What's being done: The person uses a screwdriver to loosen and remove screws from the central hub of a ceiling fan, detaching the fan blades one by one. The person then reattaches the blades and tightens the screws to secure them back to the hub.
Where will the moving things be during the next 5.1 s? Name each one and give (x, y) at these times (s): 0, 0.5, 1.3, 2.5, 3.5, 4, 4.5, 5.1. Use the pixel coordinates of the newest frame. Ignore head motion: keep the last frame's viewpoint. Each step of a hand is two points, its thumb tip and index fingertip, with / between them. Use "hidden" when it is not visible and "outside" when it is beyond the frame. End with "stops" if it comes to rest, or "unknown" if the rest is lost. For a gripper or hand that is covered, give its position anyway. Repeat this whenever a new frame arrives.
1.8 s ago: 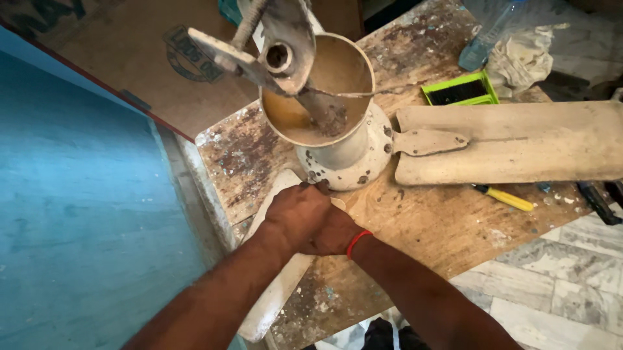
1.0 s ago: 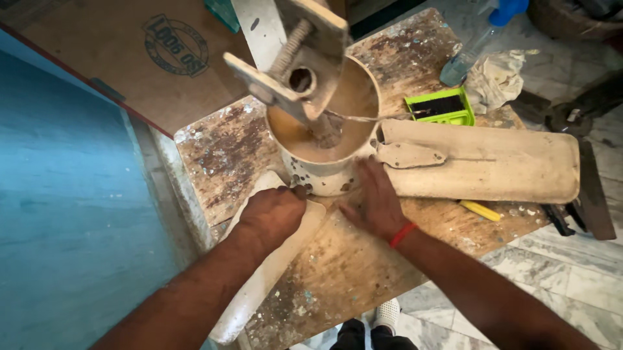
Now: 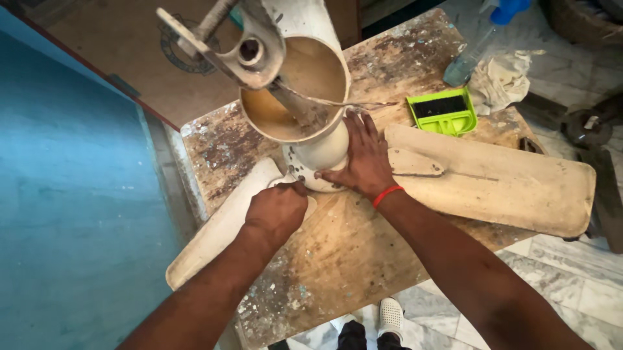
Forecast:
left hand: (292, 202)/(290, 198) (289, 203)/(289, 203) (293, 192)/(295, 195) (279, 187)/(276, 181) (289, 177)/(289, 169) (277, 176)/(279, 177) (273, 187)/(280, 180) (282, 187)/(286, 177)

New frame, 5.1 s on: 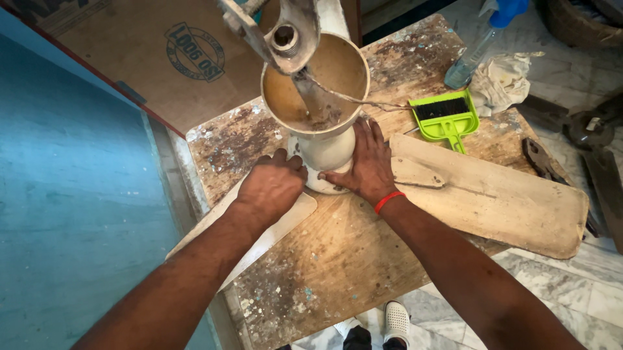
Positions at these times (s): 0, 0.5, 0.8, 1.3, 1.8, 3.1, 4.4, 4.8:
purple-handled screwdriver: hidden hidden (291, 178) hidden hidden hidden (285, 183) (295, 199)
left hand: (288, 186)/(292, 176) (278, 186)/(285, 176) (269, 189)/(276, 181) (281, 191)/(289, 182) (283, 196)/(285, 193) (297, 167)/(295, 160) (276, 175)/(285, 179) (297, 198)/(284, 211)

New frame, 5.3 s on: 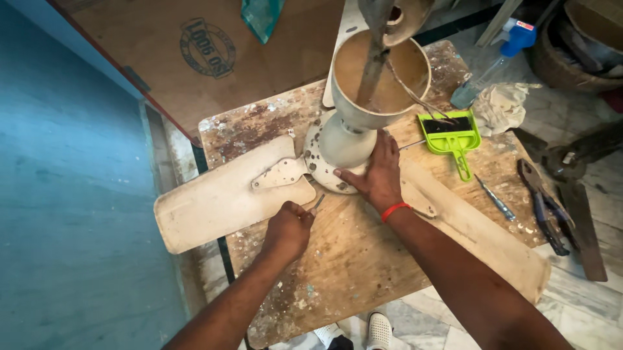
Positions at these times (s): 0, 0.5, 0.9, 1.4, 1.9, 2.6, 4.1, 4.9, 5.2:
purple-handled screwdriver: (313, 210) (315, 207) (316, 207) (328, 229) (353, 238) (302, 223) (309, 190) (307, 177) hidden
spray bottle with blue top: (490, 69) (490, 69) (490, 69) (490, 69) (488, 58) outside (449, 66) stops
left hand: (314, 211)/(301, 216) (318, 212)/(306, 208) (319, 209)/(306, 204) (347, 233)/(332, 238) (378, 245)/(361, 245) (319, 238)/(302, 229) (311, 201)/(299, 196) (306, 193)/(306, 194) (309, 179)/(310, 181)
right hand: (336, 173)/(378, 128) (339, 174)/(377, 135) (353, 181)/(377, 142) (406, 155)/(422, 135) (485, 43)/(500, 34) outside (360, 188)/(360, 159) (349, 179)/(368, 146) (344, 175)/(372, 123)

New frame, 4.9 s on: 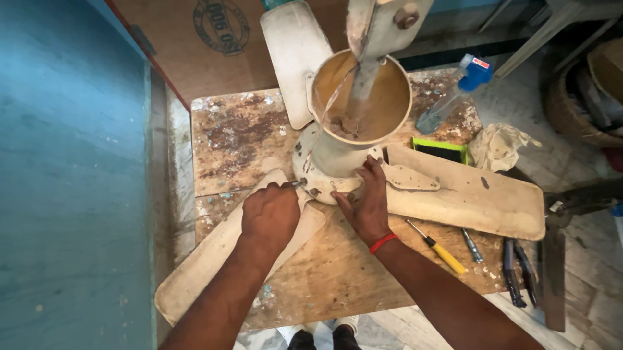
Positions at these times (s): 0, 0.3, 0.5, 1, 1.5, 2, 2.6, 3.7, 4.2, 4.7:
left hand: (287, 200)/(286, 201) (292, 187)/(294, 189) (291, 187)/(292, 188) (297, 181)/(297, 176) (303, 177)/(301, 179) (302, 178)/(301, 181) (304, 185)/(305, 182) (319, 162)/(323, 158) (302, 169)/(302, 165) (308, 185)/(304, 173)
right hand: (334, 194)/(359, 166) (329, 189)/(368, 143) (328, 186)/(362, 142) (331, 181)/(361, 146) (331, 181)/(362, 146) (332, 181)/(364, 145) (332, 183)/(366, 144) (332, 181)/(370, 140) (331, 183)/(371, 141) (328, 183)/(371, 146)

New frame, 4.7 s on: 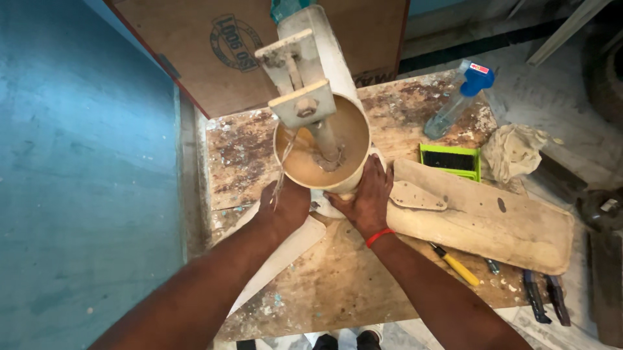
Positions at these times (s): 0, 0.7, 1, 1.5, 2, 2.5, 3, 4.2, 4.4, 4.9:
left hand: (304, 200)/(301, 188) (290, 188)/(287, 196) (297, 186)/(293, 186) (295, 181)/(294, 181) (284, 189)/(283, 189) (287, 199)/(288, 195) (288, 209)/(294, 207) (278, 207)/(284, 205) (277, 205)/(282, 203) (283, 201)/(282, 202)
right hand: (326, 195)/(365, 156) (326, 196)/(367, 155) (326, 197)/(367, 157) (326, 197)/(367, 156) (327, 197)/(370, 155) (326, 198)/(368, 154) (336, 213)/(369, 167) (348, 227)/(346, 206) (345, 229)/(348, 205) (330, 201)/(358, 152)

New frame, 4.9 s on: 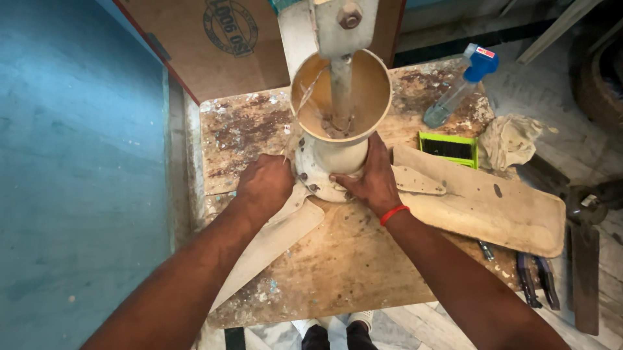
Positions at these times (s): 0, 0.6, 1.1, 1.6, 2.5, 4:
left hand: (284, 177)/(282, 178) (292, 178)/(295, 172) (292, 179)/(295, 175) (307, 168)/(314, 163) (297, 166)/(298, 167) (294, 173)/(290, 177)

